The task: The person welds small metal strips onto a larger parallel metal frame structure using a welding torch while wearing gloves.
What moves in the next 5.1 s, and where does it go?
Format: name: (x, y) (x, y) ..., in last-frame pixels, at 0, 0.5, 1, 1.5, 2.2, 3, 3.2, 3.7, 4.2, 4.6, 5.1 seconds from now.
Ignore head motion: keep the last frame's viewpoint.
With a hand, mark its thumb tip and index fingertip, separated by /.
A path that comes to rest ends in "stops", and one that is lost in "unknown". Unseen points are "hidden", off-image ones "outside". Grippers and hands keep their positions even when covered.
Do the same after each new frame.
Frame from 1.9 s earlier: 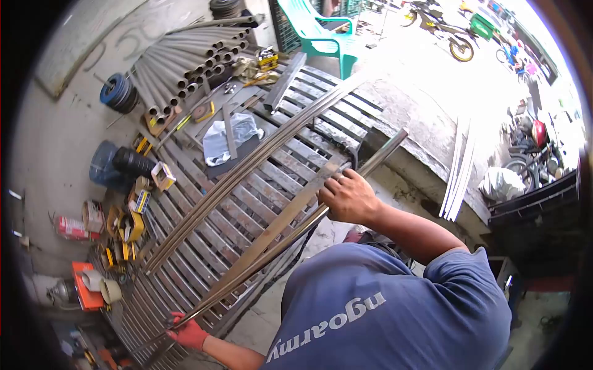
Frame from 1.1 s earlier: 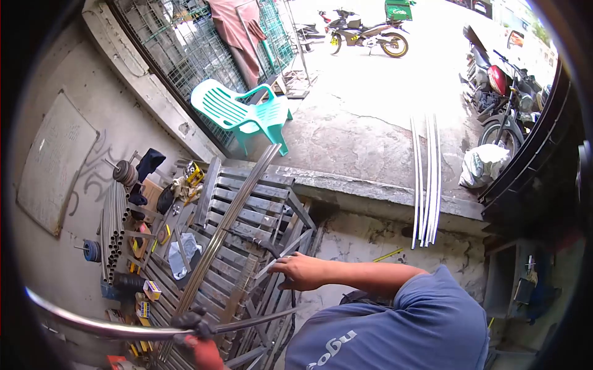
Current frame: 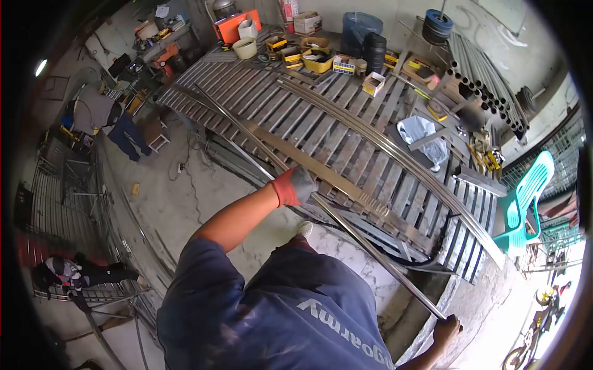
long shiny steel tube: (310, 194) (298, 150) (296, 132) (300, 131) (300, 131) (300, 131) (300, 131) (300, 131) (300, 131) (303, 134) (305, 153)
small metal end cap: hidden hidden hidden hidden hidden hidden (465, 130) (483, 140) (477, 200) (438, 243) (407, 219)
left hand: (306, 190)/(308, 187) (253, 119)/(253, 118) (260, 115)/(262, 109) (327, 166)/(332, 136) (405, 200)/(406, 171) (399, 201)/(411, 171) (399, 201)/(410, 171) (390, 192)/(402, 170) (416, 186)/(421, 170) (384, 187)/(396, 171) (388, 204)/(391, 198)
right hand: (443, 321)/(445, 323) (381, 210)/(387, 207) (378, 176)/(378, 177) (436, 196)/(438, 193) (469, 169)/(469, 166) (462, 132)/(460, 134) (464, 134)/(463, 134) (484, 140)/(483, 138) (480, 202)/(477, 199) (440, 243)/(440, 242) (406, 221)/(409, 219)

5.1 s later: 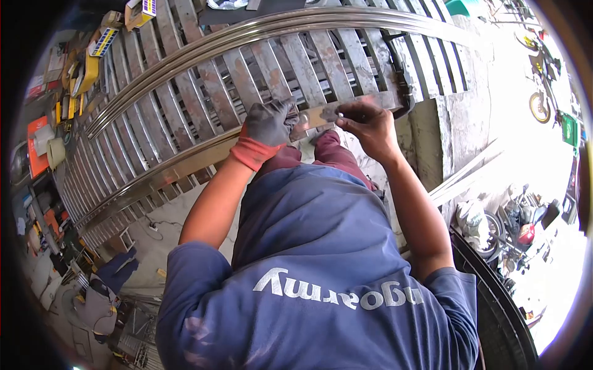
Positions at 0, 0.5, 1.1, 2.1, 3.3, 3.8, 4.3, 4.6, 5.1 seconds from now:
long shiny steel tube: (171, 161) (178, 164) (180, 163) (179, 162) (179, 162) (180, 158) (168, 148) (175, 138) (167, 140)
small metal end cap: (337, 115) (301, 117) (303, 121) (304, 119) (303, 118) (310, 113) (315, 89) (299, 80) (272, 85)
left hand: (296, 115)/(292, 102) (299, 127)/(299, 105) (304, 131)/(302, 108) (302, 128)/(302, 109) (301, 130)/(301, 108) (301, 125)/(298, 104) (290, 98)/(289, 85) (284, 93)/(284, 78) (269, 95)/(268, 74)
right hand: (338, 122)/(340, 111) (302, 123)/(306, 115) (305, 124)/(307, 117) (305, 123)/(309, 118) (305, 120)/(307, 116) (314, 120)/(314, 107) (316, 95)/(314, 84) (302, 84)/(300, 75) (276, 89)/(273, 80)

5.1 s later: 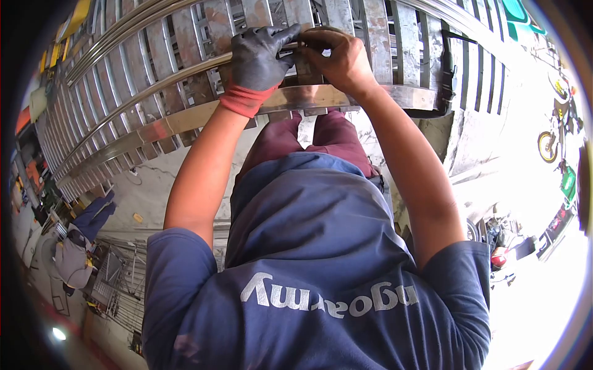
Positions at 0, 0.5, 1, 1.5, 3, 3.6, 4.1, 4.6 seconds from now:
long shiny steel tube: (153, 89) (151, 90) (154, 88) (156, 86) (156, 86) (142, 95) (128, 100) (109, 119)
small metal end cap: (300, 43) (300, 45) (304, 43) (301, 44) (302, 44) (299, 45) (303, 40) (359, 47)
black welding torch: (448, 68) (448, 68) (448, 68) (449, 70) (463, 71) stops
left hand: (292, 53)/(299, 27) (298, 52)/(300, 30) (297, 46)/(298, 32) (298, 45)/(299, 31) (300, 45)/(297, 32) (298, 51)/(301, 33) (300, 47)/(298, 11) (128, 29)/outside
right hand: (305, 50)/(303, 37) (306, 47)/(307, 38) (323, 38)/(326, 24) (448, 85)/(466, 82) (444, 73)/(462, 68) (301, 47)/(308, 25) (310, 38)/(319, 27) (369, 43)/(356, 34)

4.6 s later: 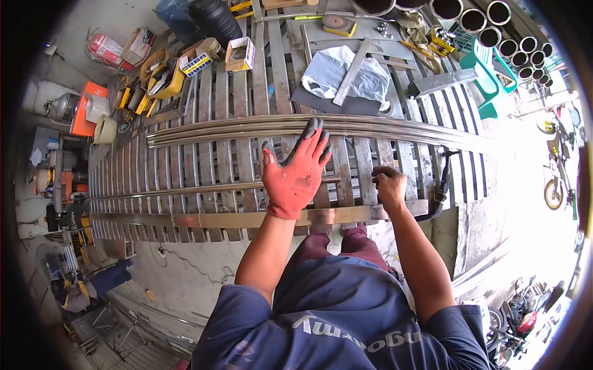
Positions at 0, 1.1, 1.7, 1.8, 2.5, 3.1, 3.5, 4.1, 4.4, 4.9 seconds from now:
left hand: (261, 146)/(315, 127) (395, 348)/(407, 300) outside/(436, 334) outside/(434, 336) outside/(434, 341) outside/(447, 350) outside (366, 330)/(356, 300) (354, 279)/(364, 267) (350, 224)/(366, 207)
right hand: (381, 176)/(373, 170) (389, 329)/(388, 323) (422, 350)/(438, 322) (427, 342)/(445, 318) (444, 367)/(439, 357) outside/(432, 369) outside (419, 287)/(419, 270) (397, 263)/(394, 254) (356, 223)/(359, 215)

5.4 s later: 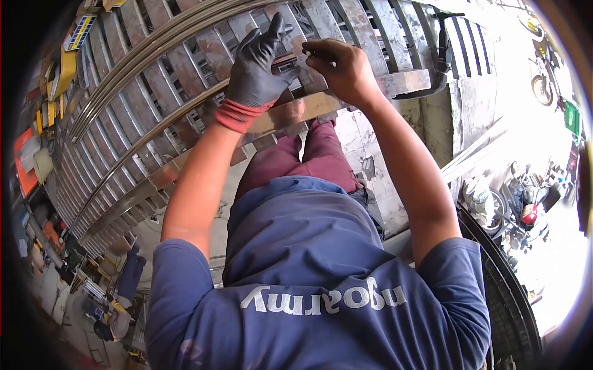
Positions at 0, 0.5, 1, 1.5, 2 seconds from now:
long shiny steel tube: (153, 132) (162, 127) (163, 125) (164, 125) (159, 129)
right hand: (309, 61)/(307, 45) (301, 59)/(299, 46) (302, 54)/(306, 45) (378, 25)/(388, 15) (436, 57)/(454, 55)

